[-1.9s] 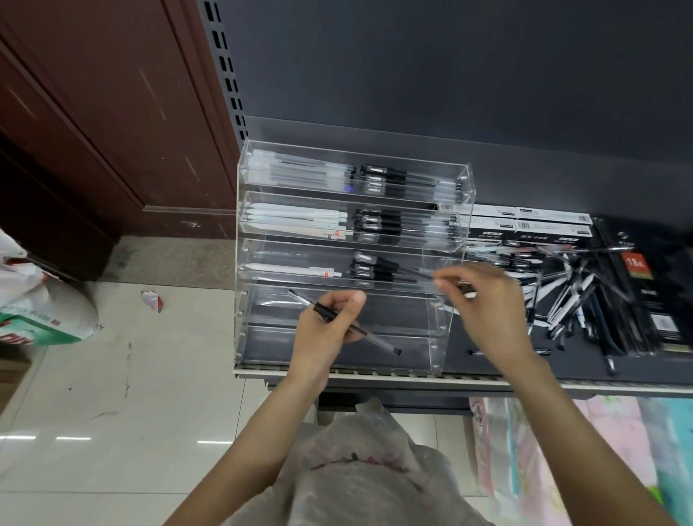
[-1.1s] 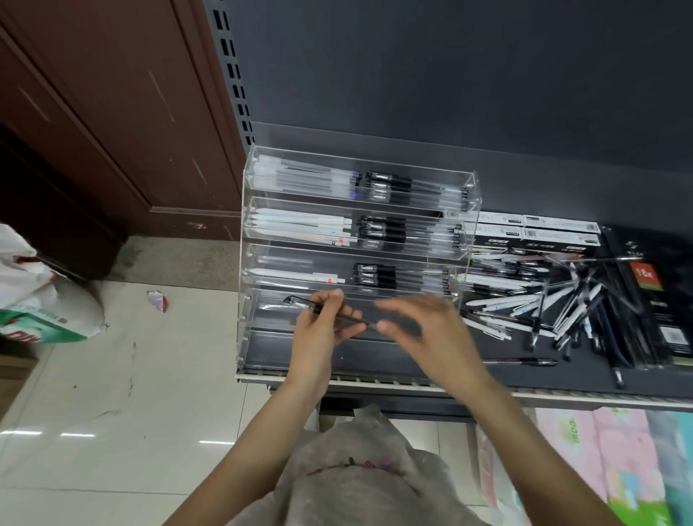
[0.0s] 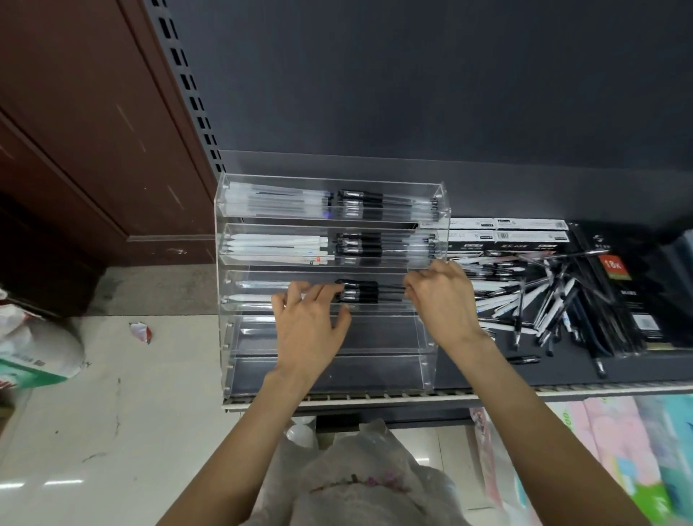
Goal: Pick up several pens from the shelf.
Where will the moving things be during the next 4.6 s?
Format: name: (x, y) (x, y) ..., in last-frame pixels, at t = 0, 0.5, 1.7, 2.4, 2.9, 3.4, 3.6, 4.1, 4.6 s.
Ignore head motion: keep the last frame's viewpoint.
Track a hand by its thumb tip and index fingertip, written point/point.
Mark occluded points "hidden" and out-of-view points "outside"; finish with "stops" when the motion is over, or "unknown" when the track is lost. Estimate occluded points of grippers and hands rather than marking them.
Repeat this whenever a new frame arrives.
bunch of white and black pens: hidden hidden (484, 337) (479, 331) (493, 315) (517, 288) (535, 296) (549, 303) (560, 312)
left hand: (343, 307)/(339, 292) (410, 334)/(407, 331) (484, 358)/(480, 324) (485, 334)/(470, 312) (490, 318)/(475, 308) (524, 287)/(534, 290) (542, 294)/(547, 296) (555, 301)/(564, 298) (566, 310)/(577, 325)
right hand: (419, 303)/(419, 299) (474, 341)/(461, 330) (527, 346)/(529, 308) (519, 340)/(517, 303) (539, 330)/(532, 299) (561, 288)/(558, 273) (554, 275)/(543, 275) (557, 283)/(555, 282) (559, 281)/(543, 263)

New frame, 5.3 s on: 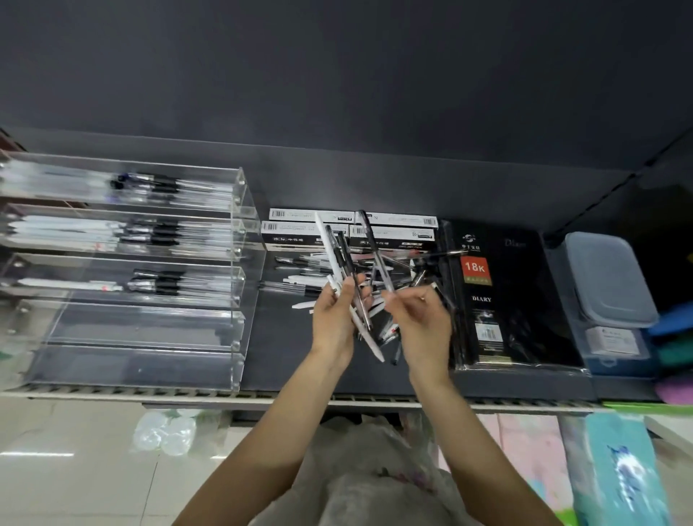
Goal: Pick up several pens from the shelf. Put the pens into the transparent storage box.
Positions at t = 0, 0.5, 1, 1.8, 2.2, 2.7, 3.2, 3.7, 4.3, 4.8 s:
bunch of white and black pens: (346, 282) (342, 284) (326, 281) (391, 304) (381, 326) (332, 359) (160, 361) (33, 333) outside outside
clear pen with black grip: hidden hidden hidden hidden hidden hidden hidden (95, 312) (161, 282) hidden
clear pen with black grip: hidden hidden hidden hidden hidden hidden hidden (56, 341) (21, 330) (20, 318)
left hand: (352, 279)/(363, 279) (354, 288)/(365, 286) (337, 276)/(344, 274) (388, 325)/(403, 314) (375, 346)/(399, 342) (323, 365)/(355, 367) (191, 379)/(212, 377) (54, 341)/(80, 334) (10, 326)/(53, 308) (23, 323)/(62, 299)
right hand: (385, 296)/(393, 299) (371, 308)/(372, 304) (387, 347)/(387, 341) (392, 280)/(396, 265) (376, 296)/(383, 283) (317, 326)/(328, 306) (126, 350)/(150, 273) (100, 284)/(103, 279) (158, 286)/(152, 280) (9, 343)/(23, 323)

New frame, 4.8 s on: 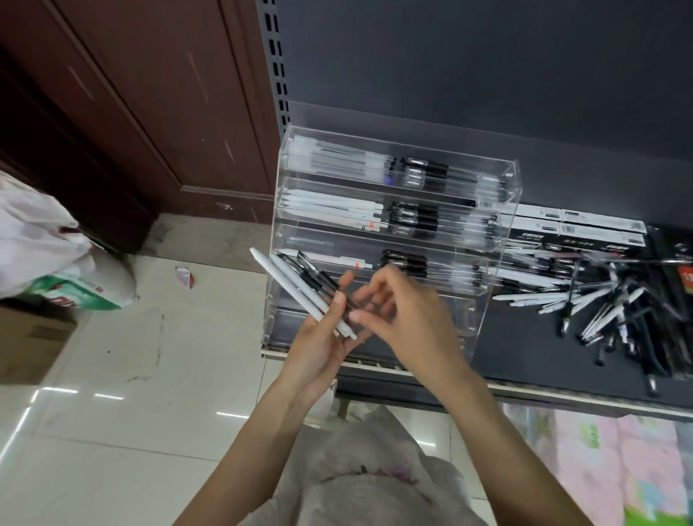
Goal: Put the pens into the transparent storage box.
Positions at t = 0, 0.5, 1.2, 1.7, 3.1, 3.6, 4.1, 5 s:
bunch of white and black pens: (307, 291) (317, 287) (321, 291) (317, 292) (280, 297) (295, 295) (315, 304) hidden
clear pen with black grip: (334, 290) (438, 267) (438, 270) (429, 267) hidden hidden hidden hidden
slim clear pen with black grip: hidden (334, 289) (340, 294) (335, 295) (390, 296) (415, 321) hidden hidden
white pen: hidden hidden hidden hidden hidden hidden (318, 297) (303, 254)
white pen: hidden hidden hidden hidden hidden hidden (312, 306) (265, 309)
left hand: (346, 295)/(361, 275) (354, 289)/(365, 268) (354, 294)/(369, 279) (351, 294)/(364, 279) (313, 296)/(332, 289) (322, 297)/(339, 302) (347, 309)/(358, 319) (313, 300)/(318, 308)
right hand: (349, 313)/(367, 296) (460, 281)/(451, 270) (482, 268)/(466, 266) (460, 275)/(435, 268) (421, 307)/(415, 298) (458, 323)/(431, 316) (319, 296)/(317, 287) (320, 249)/(301, 232)

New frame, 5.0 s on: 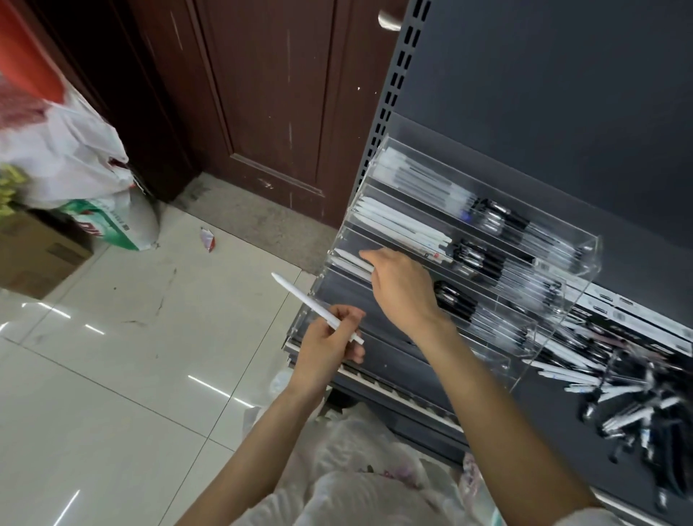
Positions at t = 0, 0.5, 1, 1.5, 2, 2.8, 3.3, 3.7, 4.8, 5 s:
white pen: (316, 308) (348, 298) (377, 259) (374, 264) (390, 258) hidden hidden hidden hidden hidden
bunch of white and black pens: hidden hidden hidden hidden hidden (561, 350) (568, 351) (595, 346) (638, 407) (623, 406)
left hand: (360, 312)/(364, 321) (390, 326)/(399, 325) (353, 284)/(361, 253) (343, 285)/(357, 254) (393, 302)/(410, 274) (529, 347)/(551, 330) (535, 350)/(540, 329) (570, 355)/(557, 349) (631, 421)/(645, 423) (616, 423)/(630, 425)
right hand: (377, 262)/(363, 240) (346, 306)/(342, 288) (394, 271)/(385, 258) (390, 268)/(380, 269) (460, 295)/(450, 281) (572, 418)/(586, 384) (562, 418)/(574, 387) (571, 413)/(581, 384) (635, 363)/(639, 344) (614, 355)/(606, 345)

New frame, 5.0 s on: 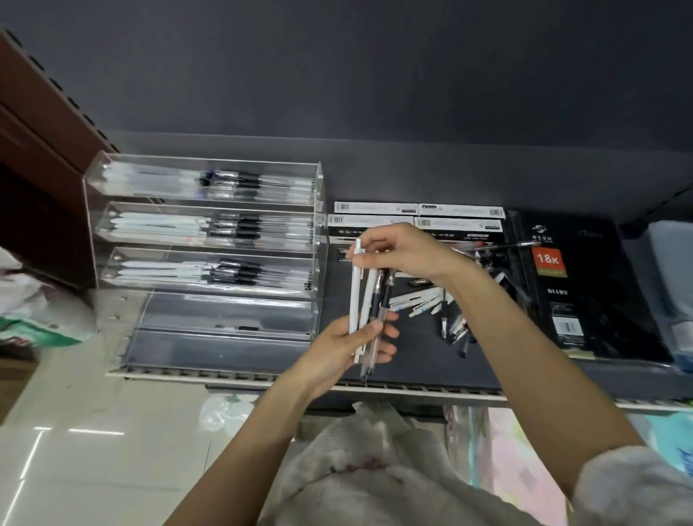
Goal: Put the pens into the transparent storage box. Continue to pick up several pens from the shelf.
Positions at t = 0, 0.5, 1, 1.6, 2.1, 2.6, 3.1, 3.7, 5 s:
bunch of white and black pens: (368, 304) (347, 320) (346, 312) (334, 290) (338, 282) (265, 299) (156, 304) (111, 333) (133, 348)
clear pen with black grip: hidden hidden hidden hidden hidden hidden hidden (126, 329) (244, 308)
left hand: (382, 322)/(397, 318) (361, 324)/(377, 320) (361, 326)/(377, 323) (348, 289)/(361, 274) (354, 288)/(366, 272) (285, 286)/(289, 306) (180, 296)/(186, 296) (136, 320)/(155, 305) (160, 329)/(170, 320)
right hand: (352, 262)/(347, 256) (334, 286)/(328, 278) (345, 247)/(344, 244) (365, 316)/(365, 309) (365, 330)/(369, 332) (310, 344)/(318, 333) (197, 344)/(203, 340) (285, 325)/(286, 320) (262, 322)/(264, 316)

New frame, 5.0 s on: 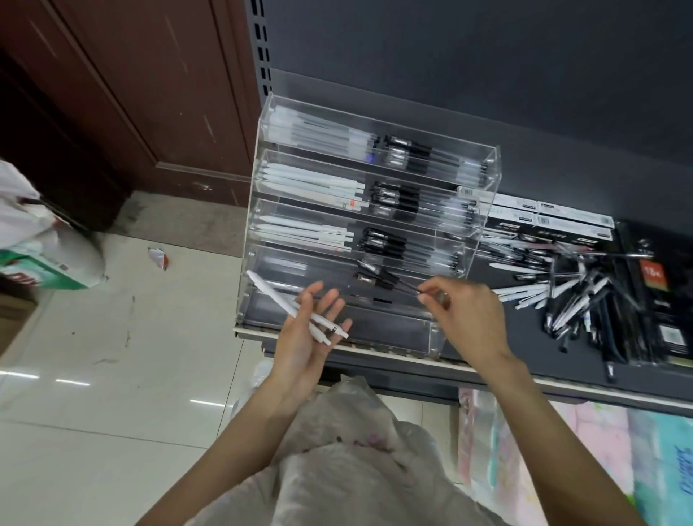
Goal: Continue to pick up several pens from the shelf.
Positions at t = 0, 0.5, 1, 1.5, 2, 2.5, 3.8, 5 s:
bunch of white and black pens: (297, 308) (276, 312) hidden hidden hidden hidden hidden hidden
white pen: hidden (283, 312) (321, 285) (290, 287) (309, 279) stops
white pen: hidden (267, 311) (265, 304) (237, 307) (342, 214) (335, 219) hidden hidden
bunch of clear and black pens: hidden hidden hidden hidden hidden hidden (511, 245) (555, 251)
left hand: (313, 292)/(328, 283) (293, 289)/(303, 281) (275, 283)/(308, 281) (264, 285)/(274, 299) (330, 236)/(322, 229) (303, 240)/(303, 233) (539, 280)/(551, 269) (547, 256)/(544, 273)
right hand: (417, 298)/(418, 292) (400, 293)/(395, 284) (341, 302)/(341, 293) (315, 281)/(302, 282) (385, 241)/(384, 231) (383, 228)/(379, 225) (557, 357)/(562, 335) (558, 305)/(568, 280)

